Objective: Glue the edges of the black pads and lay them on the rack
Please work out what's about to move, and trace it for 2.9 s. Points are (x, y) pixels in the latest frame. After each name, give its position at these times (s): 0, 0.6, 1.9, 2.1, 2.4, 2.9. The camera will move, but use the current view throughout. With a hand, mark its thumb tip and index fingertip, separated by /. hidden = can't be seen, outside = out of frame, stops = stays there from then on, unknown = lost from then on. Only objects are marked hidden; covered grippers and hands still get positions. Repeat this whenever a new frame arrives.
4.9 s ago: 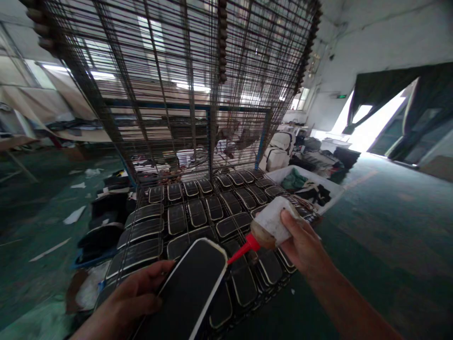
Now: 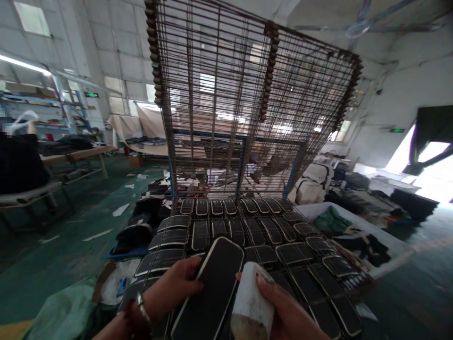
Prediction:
glue bottle with red nozzle: (253, 302) (283, 251) (281, 283) (277, 290) (274, 299) (273, 308)
black pad with white edge: (211, 291) (203, 311) (204, 300) (200, 302) (195, 306) (187, 296)
left hand: (210, 292)/(222, 272) (191, 316)/(214, 297) (201, 292)/(212, 275) (202, 286)/(212, 269) (198, 279)/(207, 263) (188, 268)/(188, 259)
right hand: (260, 277)/(243, 277) (296, 244)/(288, 225) (296, 272)/(288, 264) (292, 278)/(282, 265) (289, 290)/(277, 271) (291, 299)/(285, 268)

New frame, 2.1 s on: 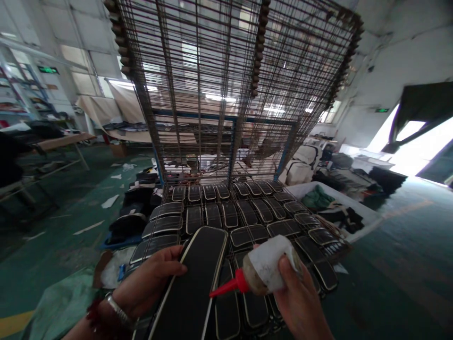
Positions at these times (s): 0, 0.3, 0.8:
glue bottle with red nozzle: (268, 267) (264, 276) (263, 284)
black pad with white edge: (191, 286) (186, 290) (179, 281)
left hand: (192, 271)/(203, 254) (189, 265)/(198, 248) (178, 254)/(178, 246)
right hand: (282, 256)/(273, 243) (278, 268)/(268, 250) (281, 275)/(275, 245)

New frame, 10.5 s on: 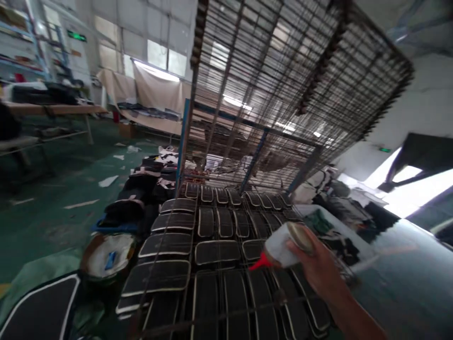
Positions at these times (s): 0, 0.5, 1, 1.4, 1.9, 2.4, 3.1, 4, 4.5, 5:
glue bottle with red nozzle: (285, 246) (354, 247) (369, 260) (355, 260) (367, 267) (342, 249) (334, 268) (335, 317) (329, 315) (332, 293)
black pad with white edge: hidden (258, 324) outside outside outside (262, 314) (258, 320) (234, 339) (219, 315) hidden
right hand: (292, 240)/(292, 227) (372, 235)/(349, 231) (389, 245)/(358, 240) (374, 247)/(344, 236) (384, 256)/(355, 238) (362, 240)/(343, 232) (352, 258)/(333, 249) (353, 308)/(328, 279) (349, 307)/(323, 277) (356, 291)/(332, 266)

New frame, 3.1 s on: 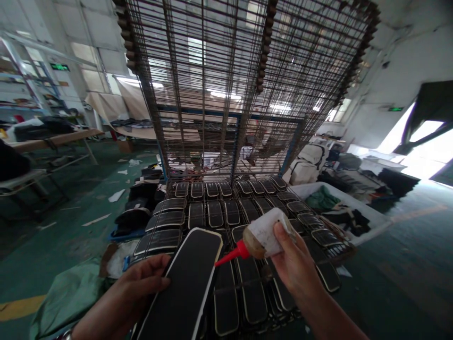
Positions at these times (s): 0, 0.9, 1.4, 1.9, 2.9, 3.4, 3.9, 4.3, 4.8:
glue bottle with red nozzle: (265, 235) (247, 275) (247, 275) (261, 257) (240, 269) (216, 281) (244, 269) (232, 279) (265, 219)
black pad with white edge: (183, 286) (167, 304) (161, 288) hidden (163, 255) (182, 260) (205, 266) (190, 280) (185, 301)
left hand: (179, 281)/(180, 265) (170, 267)/(167, 260) (154, 263)/(149, 258) unknown
right hand: (277, 223)/(270, 218) (260, 265)/(253, 245) (261, 265)/(254, 244) (276, 251)/(269, 234) (257, 254)/(244, 248) (231, 264)/(213, 261) (248, 246)/(238, 251) (234, 254)/(227, 254) (276, 211)/(271, 194)

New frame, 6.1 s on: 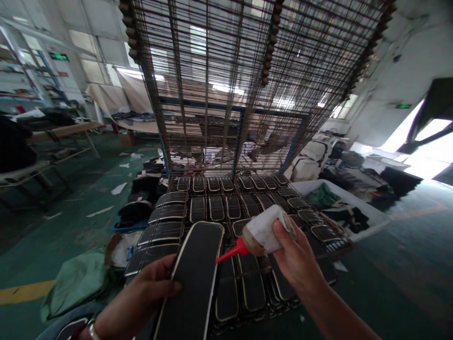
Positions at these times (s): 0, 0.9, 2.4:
glue bottle with red nozzle: (265, 232) (257, 264) (242, 248)
black pad with white edge: (191, 281) (179, 288) (209, 281)
left hand: (186, 285)/(199, 260) (178, 265)/(182, 252) (199, 279)/(207, 256)
right hand: (275, 222)/(271, 216) (270, 256)/(262, 234) (250, 241)/(250, 229)

